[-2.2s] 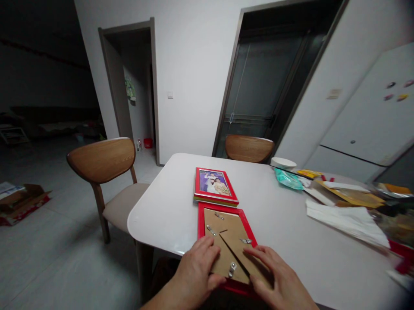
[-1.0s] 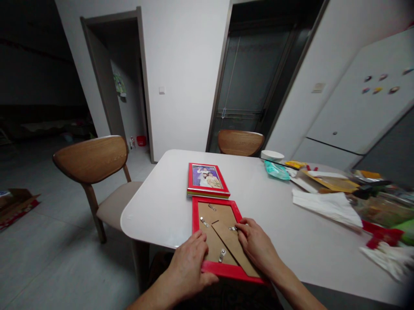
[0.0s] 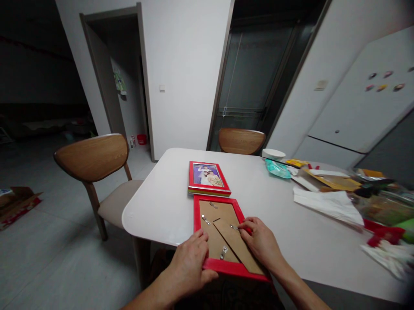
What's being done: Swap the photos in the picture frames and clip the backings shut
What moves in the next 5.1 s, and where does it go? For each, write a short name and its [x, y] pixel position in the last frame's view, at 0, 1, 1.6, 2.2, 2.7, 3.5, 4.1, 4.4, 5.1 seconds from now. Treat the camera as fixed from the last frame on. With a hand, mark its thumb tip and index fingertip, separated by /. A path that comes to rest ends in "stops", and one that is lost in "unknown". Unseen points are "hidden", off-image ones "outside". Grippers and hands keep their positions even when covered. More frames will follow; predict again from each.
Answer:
red picture frame with couple photo: [224, 235] [220, 232] [221, 234] [222, 236] [244, 221] [278, 215] [275, 217] stops
brown cardboard backing with clips: [224, 233] [216, 229] [219, 238] [224, 233] [252, 218] hidden hidden hidden hidden
red picture frame with silver trim: [208, 177] [208, 177] [208, 177] [208, 177] [208, 177] [208, 177] [211, 174] [212, 180] [219, 217]
left hand: [216, 282]/[211, 255] [213, 283]/[209, 256] [213, 283]/[210, 257] [223, 290]/[222, 255] [260, 260]/[250, 248] [271, 230]/[260, 215] [205, 188]/[200, 178] [205, 197]/[205, 192] [217, 216]/[218, 200]
right hand: [242, 228]/[238, 229] [216, 231]/[209, 223] [210, 211]/[208, 210] [224, 200]/[221, 203] [268, 230]/[251, 230] [301, 210]/[301, 208] [232, 185]/[233, 183] [230, 182]/[229, 181] [228, 260]/[218, 236]

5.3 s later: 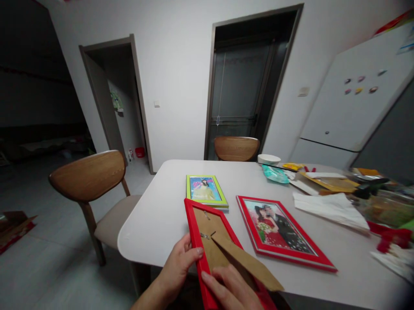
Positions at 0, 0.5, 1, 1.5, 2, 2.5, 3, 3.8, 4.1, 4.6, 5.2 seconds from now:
red picture frame with silver trim: [220, 254] [217, 248] [219, 254] [221, 254] [219, 253] [219, 255] [218, 252] [225, 263] [227, 257] [227, 254] [223, 249]
brown cardboard backing with clips: [223, 248] [217, 243] [218, 252] [220, 252] [215, 257] [216, 256] [215, 249] [214, 242] [179, 237] [170, 244] [154, 244]
purple wedding photo with cream back: hidden hidden hidden hidden hidden hidden hidden hidden [224, 254] [225, 252] [210, 228]
left hand: [206, 250]/[209, 231] [192, 252]/[190, 226] [194, 256]/[194, 230] [194, 256]/[194, 231] [194, 255]/[194, 231] [194, 256]/[193, 232] [195, 256]/[193, 232] [201, 243]/[198, 229] [165, 226]/[166, 231] [165, 243]/[163, 226] [220, 262]/[223, 236]
right hand: [217, 297]/[202, 273] [196, 289]/[186, 274] [237, 251]/[233, 252] [235, 238]/[231, 239] [201, 235]/[200, 241] [210, 222]/[207, 218] [228, 281]/[218, 278] [221, 250]/[213, 232] [232, 240]/[230, 228] [246, 241]/[245, 223] [237, 232]/[239, 216]

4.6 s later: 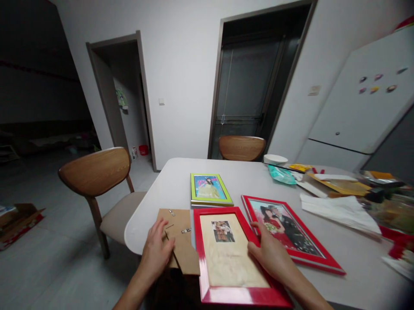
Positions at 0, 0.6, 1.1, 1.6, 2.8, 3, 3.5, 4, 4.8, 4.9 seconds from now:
brown cardboard backing with clips: [177, 239] [165, 238] [165, 238] [165, 238] [165, 238] [165, 238] [165, 238] [172, 242] [210, 247] [217, 247]
purple wedding photo with cream back: [230, 250] [216, 226] [199, 242] [203, 244] [240, 246] [237, 248] [229, 245] [222, 243] hidden hidden
left hand: [171, 239]/[169, 222] [227, 259]/[231, 234] [185, 268]/[181, 241] [197, 278]/[190, 241] [208, 258]/[204, 232] [223, 297]/[219, 256] [229, 303]/[223, 259] [174, 282]/[175, 243] [220, 286]/[216, 252] [229, 284]/[226, 255]
right hand: [252, 241]/[251, 222] [243, 231]/[245, 215] [247, 243]/[247, 234] [227, 241]/[224, 231] [248, 231]/[243, 217] [246, 234]/[238, 222] [236, 232]/[239, 227] [213, 244]/[210, 231] [242, 272]/[231, 250] [251, 273]/[241, 255]

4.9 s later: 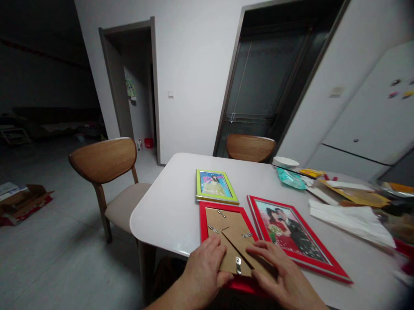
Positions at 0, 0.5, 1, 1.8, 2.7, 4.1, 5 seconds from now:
red picture frame with silver trim: [232, 244] [231, 245] [221, 243] [223, 237] [225, 240] [223, 241] [244, 223]
brown cardboard backing with clips: [231, 241] [234, 244] [223, 241] [226, 236] [228, 239] [223, 239] [267, 224]
left hand: [233, 278]/[231, 251] [223, 287]/[216, 241] [219, 305]/[213, 236] [223, 292]/[217, 263] [220, 291]/[213, 268] [216, 289]/[213, 267] [240, 267]/[238, 258]
right hand: [255, 270]/[245, 252] [247, 268]/[238, 250] [241, 266]/[233, 248] [231, 270]/[222, 258] [235, 239]/[233, 234] [214, 208]/[215, 212] unknown

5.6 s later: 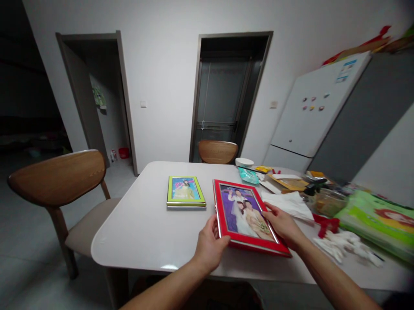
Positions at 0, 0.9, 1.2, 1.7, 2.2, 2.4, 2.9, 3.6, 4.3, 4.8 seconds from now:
red picture frame with silver trim: [247, 214] [249, 225] stops
purple wedding photo with cream back: [247, 213] [248, 223] stops
lime green picture frame: [186, 190] [185, 194] [186, 200] [185, 244] [186, 244] [189, 245] stops
brown cardboard backing with clips: hidden hidden hidden [171, 238] [175, 239] [179, 243] [181, 243] [179, 242] [176, 246] [178, 242]
blue photo of woman in yellow dress: [186, 189] [185, 194] [185, 199] hidden hidden hidden hidden hidden hidden hidden
left hand: [229, 236]/[222, 213] [178, 215]/[180, 207] [183, 224]/[180, 217] [170, 236]/[172, 219] [167, 252]/[163, 226] [168, 254]/[165, 227] stops
right hand: [259, 212]/[260, 203] [201, 202]/[204, 196] [203, 204]/[209, 193] [181, 286]/[167, 264] [186, 260]/[179, 251] [206, 236]/[202, 231] [201, 231]/[198, 229] [171, 235]/[171, 241] [183, 219]/[181, 213] [188, 263]/[186, 266]

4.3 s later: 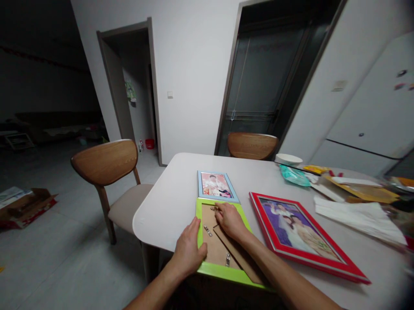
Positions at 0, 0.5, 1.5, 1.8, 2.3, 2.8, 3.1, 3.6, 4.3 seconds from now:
lime green picture frame: [226, 241] [227, 239] [235, 251] [231, 243] [235, 238] [232, 238] [232, 242] stops
brown cardboard backing with clips: [224, 241] [225, 237] [199, 221] [171, 226] stops
blue photo of woman in yellow dress: hidden hidden [236, 240] [228, 239] [230, 231] [202, 217] [194, 230] [198, 232] [202, 206]
left hand: [202, 244]/[199, 219] [203, 244]/[200, 220] [188, 218]/[189, 211] [164, 222]/[165, 213] [210, 242]/[204, 215] [201, 234]/[200, 209] [180, 243]/[177, 222] [189, 253]/[188, 225] [196, 219]/[197, 204]
right hand: [218, 212]/[214, 206] [227, 258]/[224, 260] [230, 225]/[226, 213] [244, 235]/[241, 222] [249, 218]/[250, 205] [249, 223]/[249, 208] [250, 230]/[245, 219] [225, 230]/[223, 218] [219, 215]/[217, 210]

